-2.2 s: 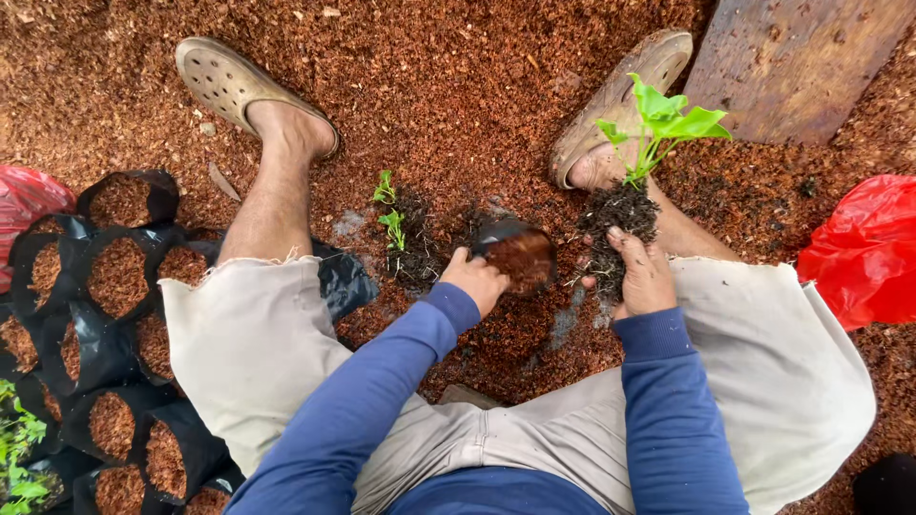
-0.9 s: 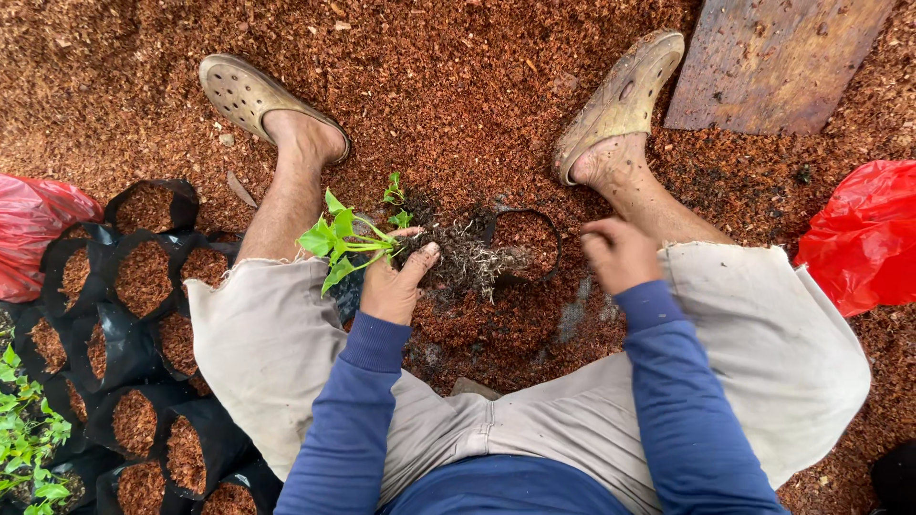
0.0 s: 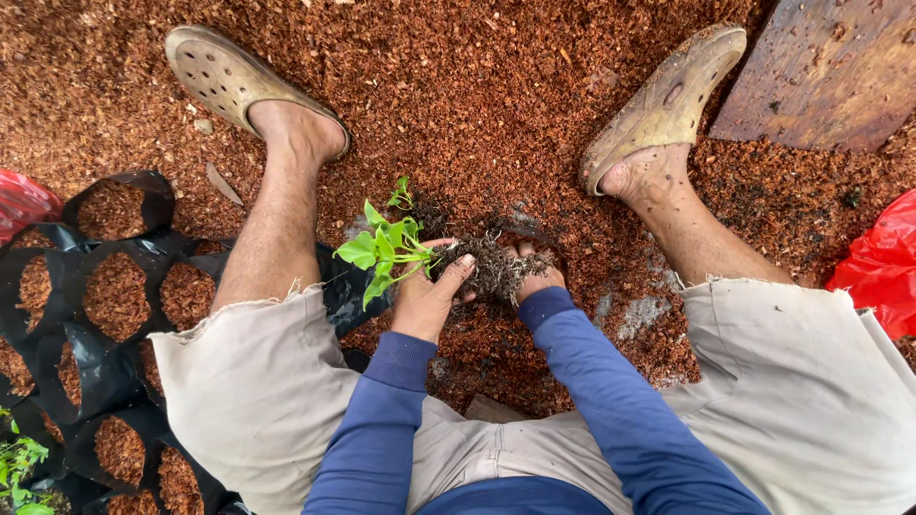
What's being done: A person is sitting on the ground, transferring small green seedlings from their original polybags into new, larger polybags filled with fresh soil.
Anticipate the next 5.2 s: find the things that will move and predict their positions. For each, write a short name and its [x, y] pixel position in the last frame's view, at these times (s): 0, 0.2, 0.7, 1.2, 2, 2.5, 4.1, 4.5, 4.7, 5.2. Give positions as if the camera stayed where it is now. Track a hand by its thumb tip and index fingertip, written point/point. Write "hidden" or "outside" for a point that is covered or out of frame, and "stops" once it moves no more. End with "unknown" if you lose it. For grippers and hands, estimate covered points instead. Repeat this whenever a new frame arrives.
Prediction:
green seedling with root ball: [429, 257] [430, 256] [446, 255] [514, 285] [537, 319] [528, 329] [570, 263] [551, 291] [558, 271] [486, 240]
open black polybag with soil: [522, 255] [525, 252] [517, 269] [543, 293] [528, 274] [520, 278] [524, 266] [529, 268] [545, 263] [504, 266]
left hand: [476, 266]/[444, 251] [480, 264]/[451, 251] [490, 273]/[461, 255] [535, 292]/[510, 268] [515, 326]/[531, 285] [512, 326]/[515, 293] [503, 307]/[509, 302] [507, 275]/[512, 256] [523, 264]/[519, 237] [483, 295]/[475, 290]
right hand: [510, 283]/[519, 290] [530, 277]/[534, 291] [534, 311]/[538, 297] [651, 342]/[660, 305] [585, 298]/[590, 270] [515, 279]/[516, 287] [522, 286]/[558, 262] [531, 301]/[534, 281] [571, 295]/[585, 275] [538, 182]/[537, 167]

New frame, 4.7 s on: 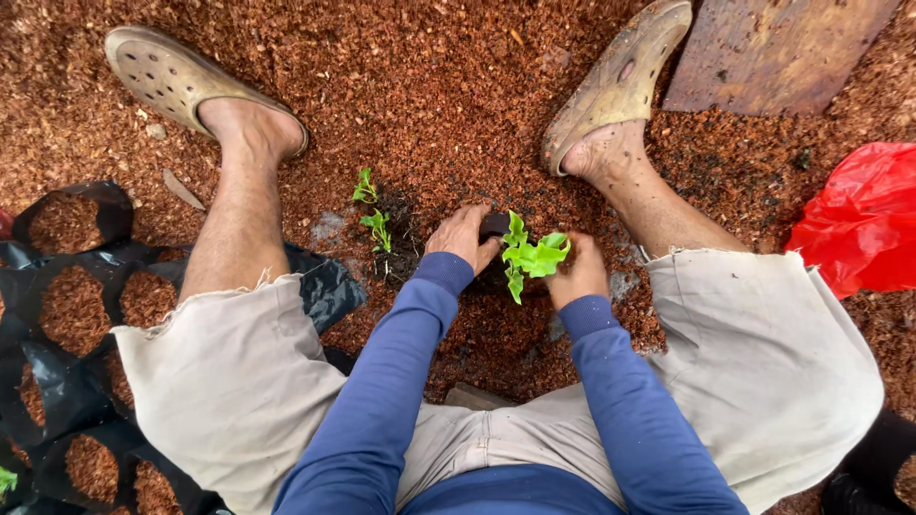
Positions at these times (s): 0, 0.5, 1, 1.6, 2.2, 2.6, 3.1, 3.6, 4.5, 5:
green seedling with root ball: [530, 255] [456, 229] [488, 257] [498, 289] [488, 231] [482, 248] [468, 254] [458, 264] [480, 287] [467, 274]
open black polybag with soil: [515, 248] [475, 253] [469, 232] [465, 239] [478, 239] [478, 236] [471, 239] [466, 235] [460, 238] [462, 249]
left hand: [493, 250]/[488, 224] [456, 284]/[448, 280] [486, 276]/[480, 254] [478, 284]/[495, 270] [466, 251]/[470, 245] [462, 268]/[464, 244] [458, 272]/[453, 235] [450, 288]/[444, 240] [459, 293]/[463, 276] [457, 289]/[457, 272]
right hand: [544, 278]/[556, 257] [499, 166]/[499, 152] [490, 73]/[528, 20] [480, 214]/[481, 186] [492, 275]/[495, 255] [489, 281]/[495, 266] [494, 251]/[505, 244] outside [474, 188]/[489, 154] [459, 242]/[456, 221]

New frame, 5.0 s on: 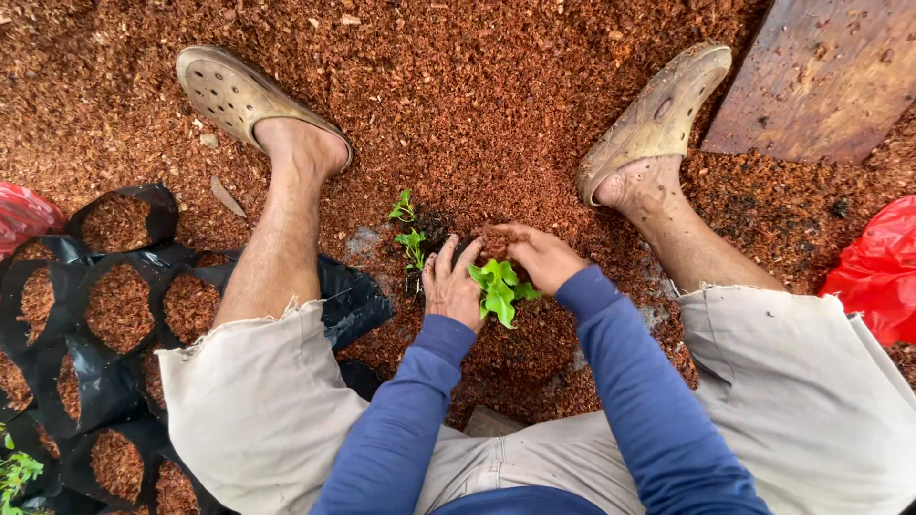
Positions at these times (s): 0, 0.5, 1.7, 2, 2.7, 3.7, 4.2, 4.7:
green seedling with root ball: [499, 289] [491, 263] [498, 275] [494, 283] [500, 281] [488, 252] [498, 267] [507, 269]
left hand: [488, 302]/[489, 285] [488, 292]/[483, 261] [477, 248]/[478, 225] [476, 260]/[474, 237] [489, 298]/[490, 247] [501, 274]/[490, 249] [494, 290]/[474, 239] [474, 275]/[468, 251]
right hand: [502, 257]/[497, 236] [521, 287]/[508, 250] [514, 247]/[528, 239] [517, 267]/[524, 245] [555, 256]/[545, 215] [517, 299]/[527, 265] [523, 301]/[517, 284] [526, 251]/[529, 235]

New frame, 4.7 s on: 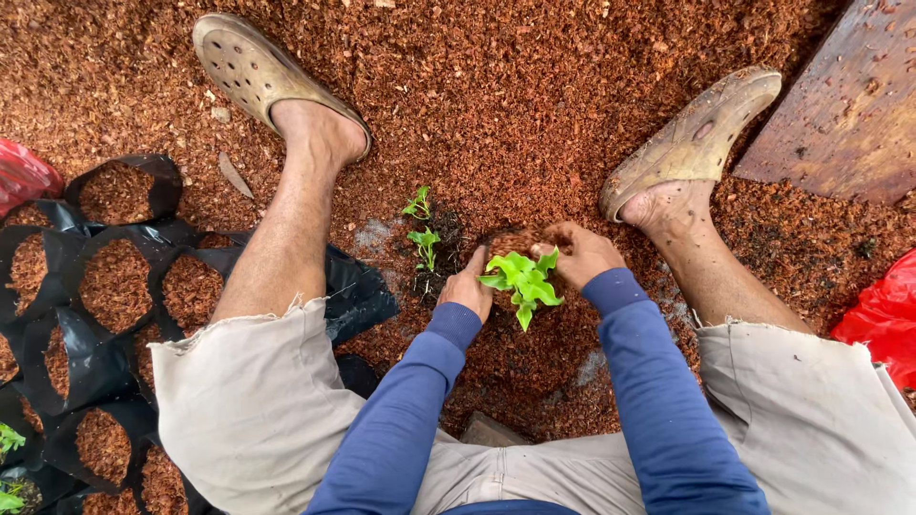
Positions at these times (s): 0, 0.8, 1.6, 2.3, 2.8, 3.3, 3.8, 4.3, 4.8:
green seedling with root ball: [522, 280] [517, 302] [538, 296] [551, 313] [561, 325] [520, 300] [502, 284] [517, 294] [526, 290]
open black polybag with soil: [515, 260] [517, 274] [514, 277] [514, 277] [508, 278] [515, 276] [517, 280] [516, 280] [521, 286]
left hand: [489, 283]/[483, 257] [490, 289]/[493, 258] [547, 281]/[543, 274] [558, 345]/[553, 298] [559, 356]/[561, 322] [506, 273]/[502, 244] [484, 303]/[474, 288] [496, 291]/[503, 264] [511, 320]/[510, 261]
right hand: [546, 264]/[549, 246] [556, 298]/[559, 284] outside [555, 244]/[561, 215] [532, 283]/[523, 277] [538, 299]/[555, 286] [552, 271]/[565, 257] [552, 288]/[542, 272] [567, 312]/[574, 292]

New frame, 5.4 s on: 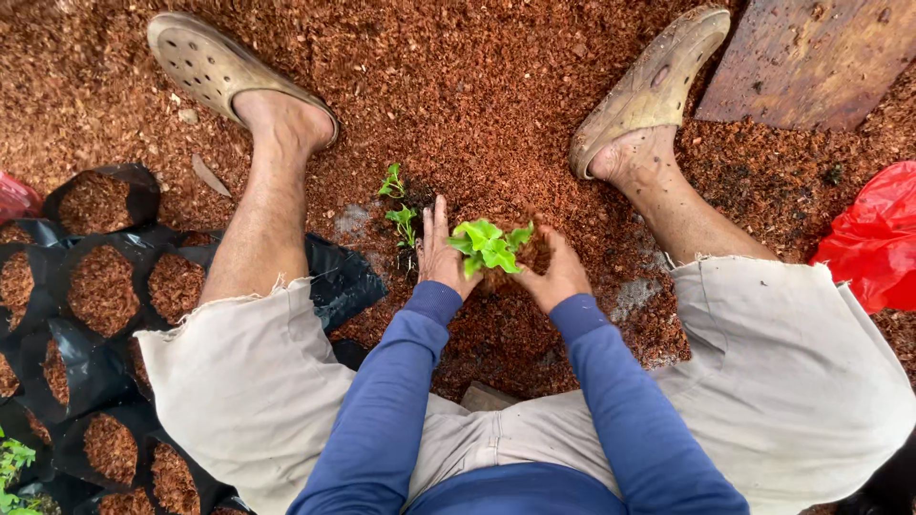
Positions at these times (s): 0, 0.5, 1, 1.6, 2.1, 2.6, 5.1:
green seedling with root ball: [490, 246] [490, 251] [490, 252] [494, 249] [506, 249] [468, 253] outside
open black polybag with soil: [495, 253] [497, 256] [499, 254] [499, 250] [508, 228] [475, 238] outside
left hand: [490, 268]/[482, 229] [466, 270]/[438, 234] [466, 269]/[444, 246] [477, 274]/[453, 252] [483, 245]/[486, 214] [428, 269]/[423, 270] [354, 319]/[377, 299]
right hand: [513, 273]/[541, 236] [532, 289]/[548, 253] [544, 267]/[548, 255] [579, 119]/[586, 111] [527, 236]/[535, 217] [523, 262]/[521, 263] outside

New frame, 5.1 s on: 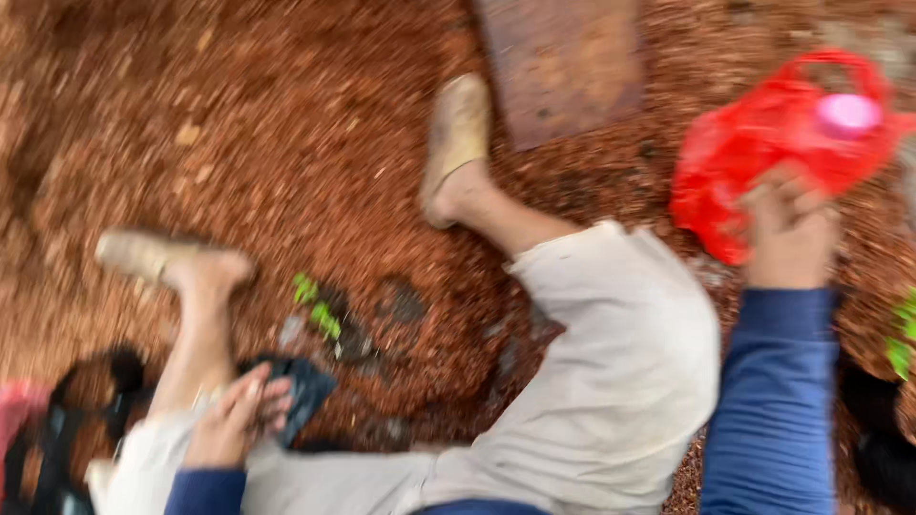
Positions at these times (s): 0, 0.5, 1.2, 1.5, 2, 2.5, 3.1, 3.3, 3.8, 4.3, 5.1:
flat empty black polybag: hidden hidden hidden hidden [317, 363] [311, 375] [375, 353] [384, 366] [322, 395] [301, 377] [333, 392]
left hand: [253, 402]/[272, 381] [353, 374]/[351, 358] [334, 388]/[347, 376] [324, 379]/[335, 351] [312, 370]/[329, 348] [294, 363]/[294, 343] [368, 376]/[373, 373] [374, 378]/[372, 382] [358, 381]/[356, 386] [340, 403]/[345, 390] [358, 409]/[363, 395]
right hand: [746, 208]/[757, 205] [417, 407]/[438, 403] [396, 366]/[394, 353] [337, 373]/[351, 367] [327, 372]/[333, 353] [330, 378]/[327, 367] [373, 323]/[379, 316] [376, 338]/[387, 312] [335, 450]/[351, 436] [340, 414]/[342, 421] [341, 430]/[351, 424]

